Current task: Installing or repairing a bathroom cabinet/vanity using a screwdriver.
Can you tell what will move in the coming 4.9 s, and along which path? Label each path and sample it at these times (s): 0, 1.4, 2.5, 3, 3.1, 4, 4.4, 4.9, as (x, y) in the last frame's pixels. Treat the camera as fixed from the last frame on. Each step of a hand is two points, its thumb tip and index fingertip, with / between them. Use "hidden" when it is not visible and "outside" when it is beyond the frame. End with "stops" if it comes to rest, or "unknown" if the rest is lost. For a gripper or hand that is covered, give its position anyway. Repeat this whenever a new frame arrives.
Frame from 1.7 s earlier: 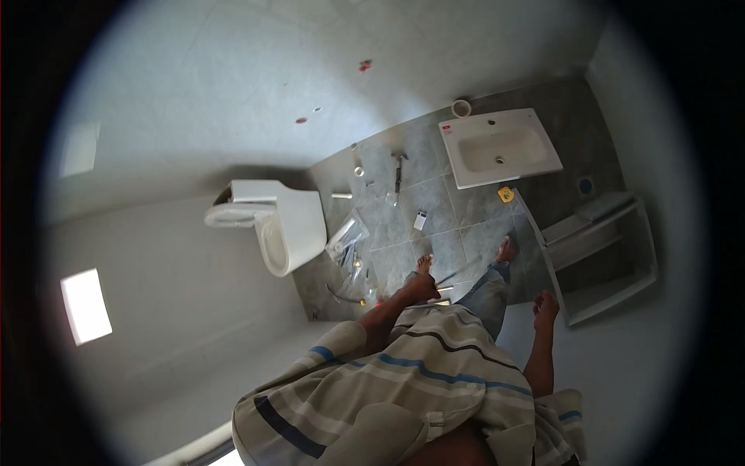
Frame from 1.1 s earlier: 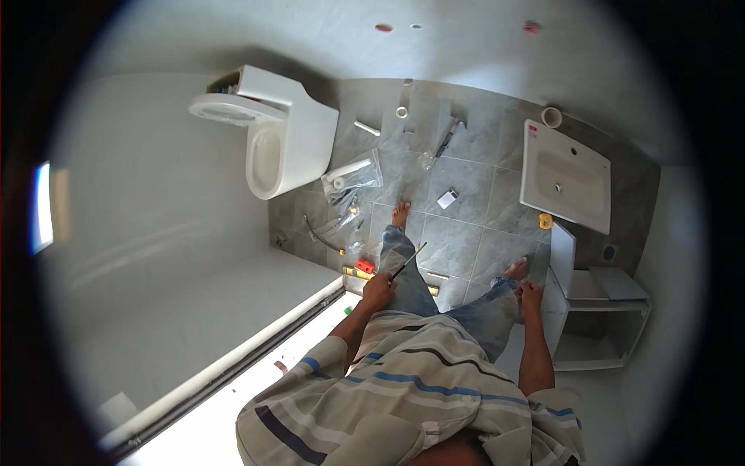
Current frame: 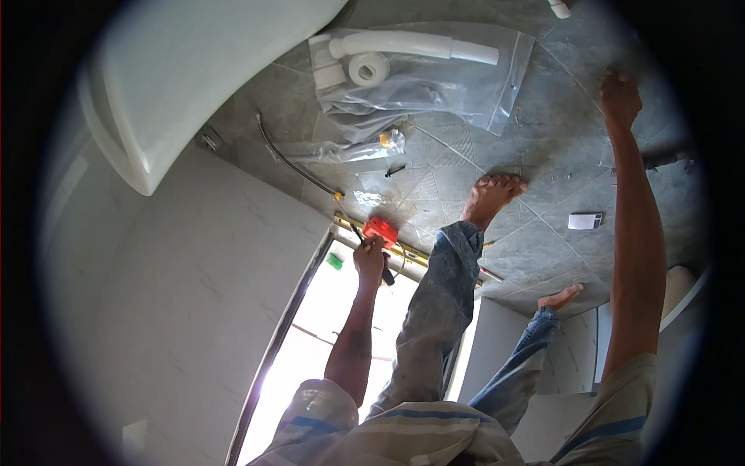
black and orange screwdriver: (371, 252) (625, 423) (626, 385) (620, 375) (617, 374) (617, 422) (627, 453) outside
white vanity cabinet: (608, 344) (608, 344) (608, 344) (589, 349) (587, 347) (584, 393) (622, 402) (631, 422)
long dark screw: hidden hidden hidden (542, 465) (547, 462) outside outside outside
left hand: (381, 241)/(383, 240) (618, 425)/(618, 419) (614, 389)/(620, 382) (611, 377)/(619, 372) (609, 376)/(617, 371) (609, 425)/(615, 421) (613, 454)/(621, 449) outside
right hand: (607, 69)/(620, 78) (590, 379)/(589, 378) outside (547, 393)/(543, 387) (554, 388)/(545, 385) (542, 427)/(543, 421) (579, 449)/(584, 446) outside

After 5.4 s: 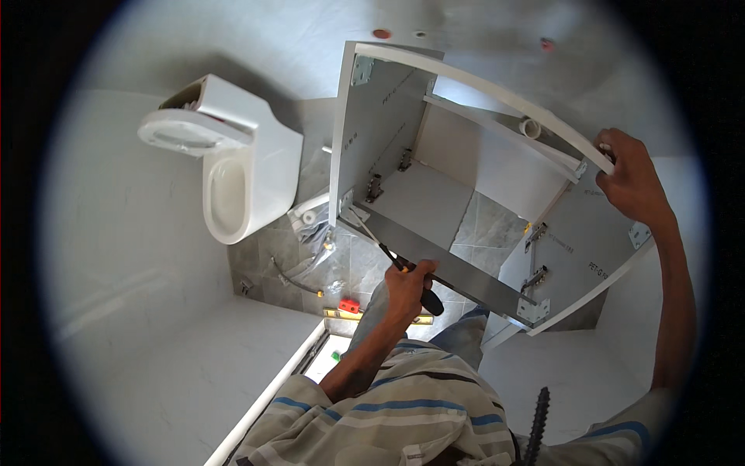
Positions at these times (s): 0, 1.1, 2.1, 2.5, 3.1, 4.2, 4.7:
black and orange screwdriver: (393, 260) (400, 276) (428, 251) (406, 198) (401, 198) (337, 283) (353, 233)
white vanity cabinet: (483, 186) (471, 201) (467, 208) (468, 191) (461, 191) (471, 189) (477, 185)
long dark screw: (538, 424) (567, 361) (545, 368) (534, 380) (519, 402) (543, 383) (570, 346)
left hand: (432, 263)/(427, 265) (414, 265)/(413, 269) (433, 268)/(435, 270) (438, 175)/(438, 163) (435, 169)/(436, 154) (361, 271)/(350, 269) (369, 229)/(353, 234)
right hand: (605, 175)/(602, 153) (599, 208)/(568, 172) (566, 213)/(548, 189) (585, 235)/(556, 203) (575, 245)/(551, 223) (585, 182)/(573, 157) (593, 191)/(583, 167)

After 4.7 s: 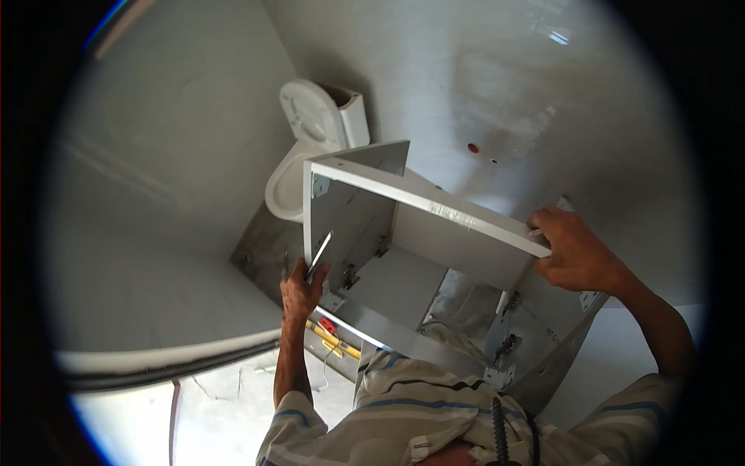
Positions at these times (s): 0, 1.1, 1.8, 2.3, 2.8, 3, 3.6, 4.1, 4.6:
black and orange screwdriver: (311, 269) (333, 240) (335, 233) (339, 221) (341, 211) (341, 205) (348, 199) (349, 208) (359, 218)
white vanity cabinet: (442, 256) (448, 260) (446, 253) (442, 252) (447, 251) (444, 246) (451, 241) (450, 231) (450, 231)
long dark screw: (285, 263) hidden hidden hidden hidden hidden hidden (402, 163) (395, 171)
long dark screw: (499, 430) outside outside outside outside outside outside outside outside
left hand: (326, 270)/(311, 271) (328, 252)/(315, 206) (329, 249)/(317, 205) (326, 235)/(325, 190) (331, 224)/(334, 185) (333, 219)/(335, 180) (336, 214)/(339, 177) (342, 225)/(348, 197) (350, 231)/(359, 215)
right hand: (548, 258)/(540, 233) (562, 246)/(551, 227) (541, 236)/(547, 219) (550, 228)/(559, 221) (559, 222)/(561, 217) (527, 255)/(528, 252) (427, 217)/(418, 223) (423, 146)/(409, 145) (413, 152)/(400, 158)

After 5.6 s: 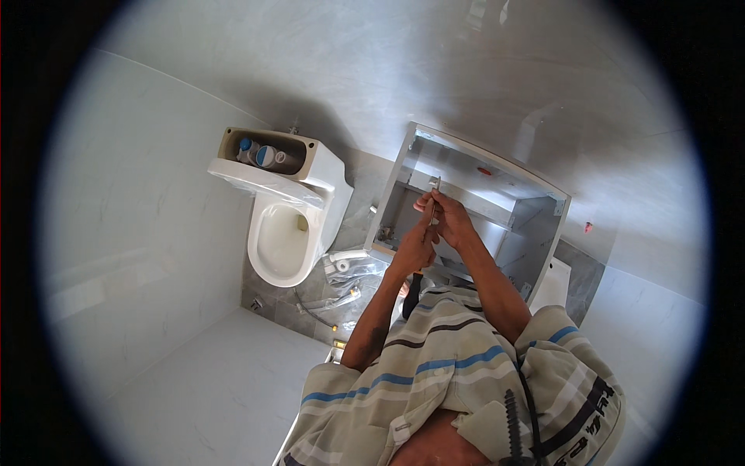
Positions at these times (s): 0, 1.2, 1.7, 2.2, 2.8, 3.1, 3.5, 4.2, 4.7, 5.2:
black and orange screwdriver: (420, 269) (417, 168) (417, 177) (421, 231) (414, 230) (416, 225) (417, 226) (461, 192) (453, 234) (452, 226)
long dark screw: (439, 186) (426, 152) (428, 155) (434, 158) (434, 158) (434, 158) (431, 163) (473, 188) (470, 182) (473, 179)
long dark screw: (513, 424) (523, 391) (524, 399) (532, 401) (536, 398) (541, 393) (542, 393) (545, 396) stops
left hand: (431, 233)/(430, 200) (416, 179)/(420, 158) (418, 176)/(421, 157) (434, 183)/(434, 167) (431, 182)/(433, 165) (430, 179)/(430, 164) (427, 183)/(429, 167) (462, 196)/(467, 177) (471, 179)/(462, 182) (470, 181)/(467, 175)
right hand: (437, 190)/(427, 196) (473, 152)/(468, 154) (478, 156)/(474, 159) (479, 159)/(475, 162) stops

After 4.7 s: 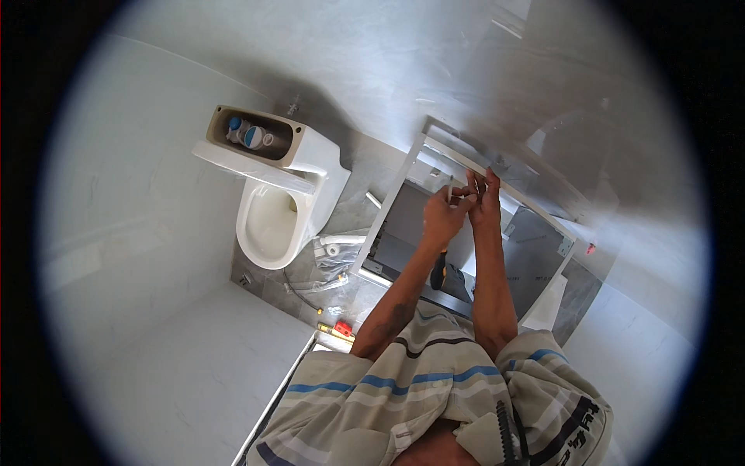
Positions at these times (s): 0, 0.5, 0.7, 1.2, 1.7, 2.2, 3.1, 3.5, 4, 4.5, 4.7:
black and orange screwdriver: (441, 259) (442, 249) (451, 203) (439, 218) (444, 209) (439, 205) (435, 201) (448, 216) (404, 284) (449, 216) (432, 224)
long dark screw: (471, 192) (476, 188) (468, 190) (431, 168) (433, 158) (429, 160) (434, 152) (433, 142) (437, 134) stops
long dark screw: (504, 431) (508, 434) (506, 434) (510, 430) (515, 430) (500, 428) (485, 431) (475, 413) (519, 329) (481, 213) (470, 182)
left hand: (471, 198)/(461, 197) (469, 200)/(468, 192) (467, 202)/(465, 193) (424, 176)/(426, 176) (427, 169)/(430, 169) (419, 171)/(423, 167) (426, 162)/(427, 166) (427, 167)/(434, 171) (482, 254)/(553, 300) (475, 220)/(478, 212) (468, 189)/(467, 185)
right hand: (486, 170)/(485, 171) (489, 171)/(484, 171) (483, 171)/(480, 171) (488, 170)/(483, 172) (487, 172)/(485, 172) (486, 172)/(481, 171) (482, 174)/(478, 175) (473, 179)/(472, 179) (483, 178)/(479, 175) (469, 176)/(474, 174) (473, 178)/(478, 172)

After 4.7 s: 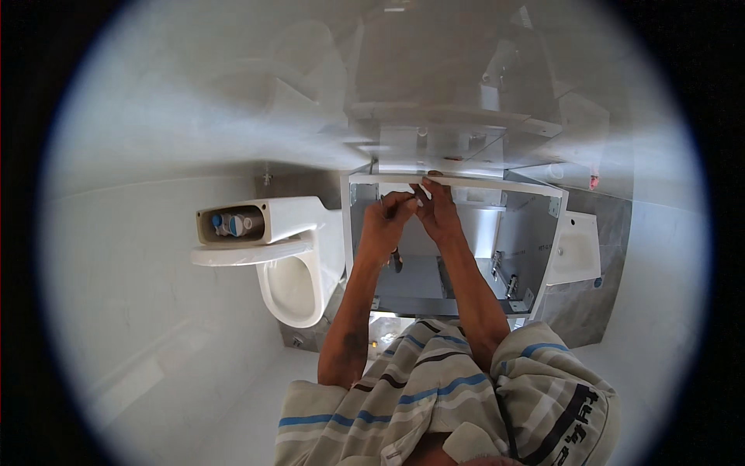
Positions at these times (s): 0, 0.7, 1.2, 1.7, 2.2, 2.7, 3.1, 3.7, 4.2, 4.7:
black and orange screwdriver: (396, 256) (416, 220) (413, 218) (411, 216) (410, 215) (405, 216) (405, 214) (413, 215) (419, 220) (391, 211)
long dark screw: (371, 167) (371, 167) (371, 167) (371, 167) (371, 167) (371, 167) (371, 167) (371, 167) (371, 167) (355, 168)
long dark screw: (417, 198) (409, 165) (423, 171) (499, 216) (524, 194) (518, 195) (520, 193) (521, 192) (533, 176) (526, 173)
left hand: (417, 207)/(416, 200) (408, 171)/(416, 169) (416, 172)/(420, 168) (403, 167)/(412, 165) (399, 162)/(408, 162) (396, 163)/(405, 164) (394, 166)/(403, 165) (409, 174)/(410, 166) (417, 177)/(419, 170) (347, 176)/(362, 179)
right hand: (426, 185)/(432, 173) (426, 193)/(421, 196) (420, 160)/(422, 167) (513, 224)/(509, 213) (524, 204)/(525, 195) (521, 205)/(520, 199) (526, 200)/(521, 199) (531, 198)/(522, 197) (539, 193)/(518, 176) (537, 189)/(517, 175)

